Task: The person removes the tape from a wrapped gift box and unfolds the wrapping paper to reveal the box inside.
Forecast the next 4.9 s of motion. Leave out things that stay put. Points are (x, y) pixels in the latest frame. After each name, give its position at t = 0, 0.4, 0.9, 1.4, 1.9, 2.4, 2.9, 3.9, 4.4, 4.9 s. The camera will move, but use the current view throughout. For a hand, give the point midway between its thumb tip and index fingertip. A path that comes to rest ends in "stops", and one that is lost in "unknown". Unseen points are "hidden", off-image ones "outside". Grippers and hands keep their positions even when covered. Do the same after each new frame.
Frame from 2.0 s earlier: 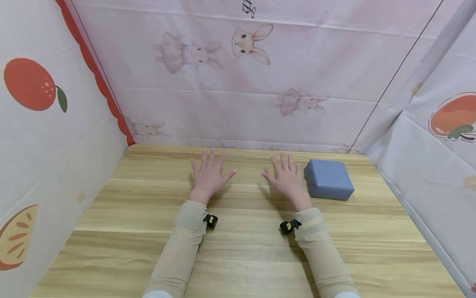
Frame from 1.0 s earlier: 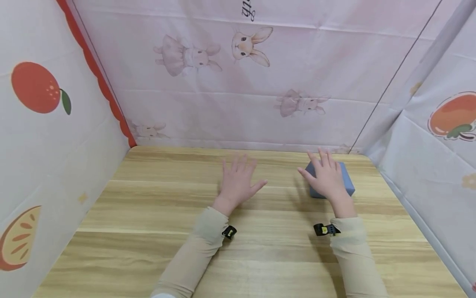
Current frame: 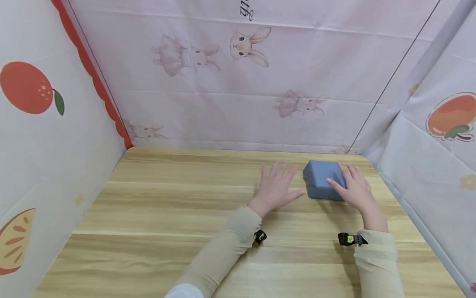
blue paper-wrapped gift box: (326, 180) (326, 180) (326, 180) (323, 180) (314, 181) (300, 183) (283, 185) (259, 185) stops
right hand: (330, 170) (328, 178) (327, 182) (326, 184) (317, 183) (304, 184) (286, 188) unknown

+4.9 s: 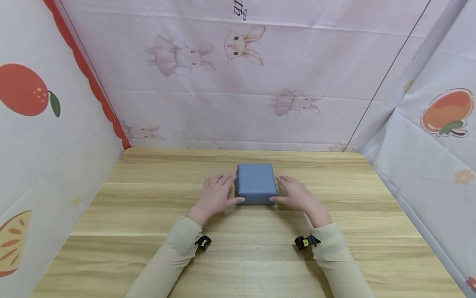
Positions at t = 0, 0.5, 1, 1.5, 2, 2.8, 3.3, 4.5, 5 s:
blue paper-wrapped gift box: (257, 184) (257, 184) (255, 181) (254, 177) (254, 173) (254, 176) (257, 181) stops
left hand: (237, 187) (237, 188) (236, 187) (235, 177) (236, 174) (233, 174) (238, 180) (235, 185) (235, 187)
right hand: (270, 187) (268, 191) (267, 185) (268, 176) (268, 172) (267, 172) (270, 172) (264, 183) (264, 185)

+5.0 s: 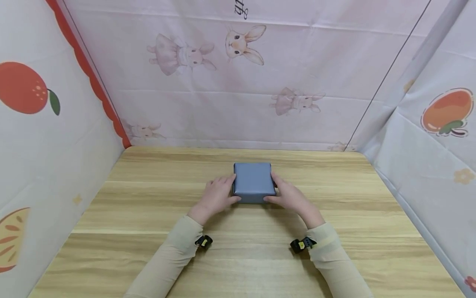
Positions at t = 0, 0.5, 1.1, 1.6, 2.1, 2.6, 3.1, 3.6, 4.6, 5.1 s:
right hand: (264, 183) (264, 183) (267, 179) (259, 170) (252, 168) (249, 167) (249, 167) (249, 165) (248, 158) (248, 157)

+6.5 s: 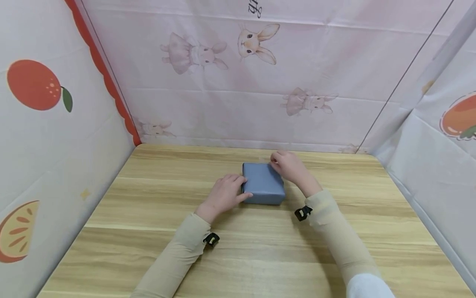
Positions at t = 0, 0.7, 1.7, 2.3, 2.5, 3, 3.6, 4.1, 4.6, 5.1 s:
right hand: (267, 162) (276, 174) (278, 178) (280, 178) (282, 178) (285, 178) (285, 175) (280, 172) (276, 175) (275, 176)

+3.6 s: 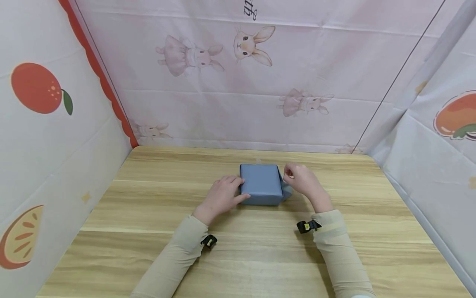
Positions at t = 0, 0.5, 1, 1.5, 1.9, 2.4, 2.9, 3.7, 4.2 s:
left hand: (244, 188) (244, 188) (244, 188) (242, 181) (240, 178) (241, 177) (239, 176) (237, 177) (232, 177)
right hand: (282, 175) (276, 172) (273, 176) stops

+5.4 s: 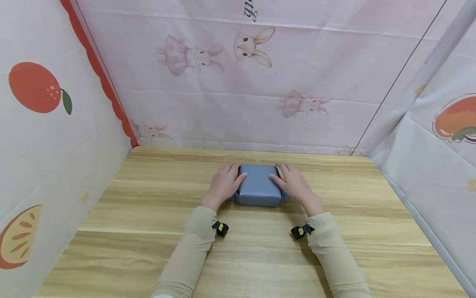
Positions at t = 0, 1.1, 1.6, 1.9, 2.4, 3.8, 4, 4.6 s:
right hand: (269, 169) (267, 166) (268, 162) (269, 162) (270, 160) (259, 156) (260, 153) (264, 157)

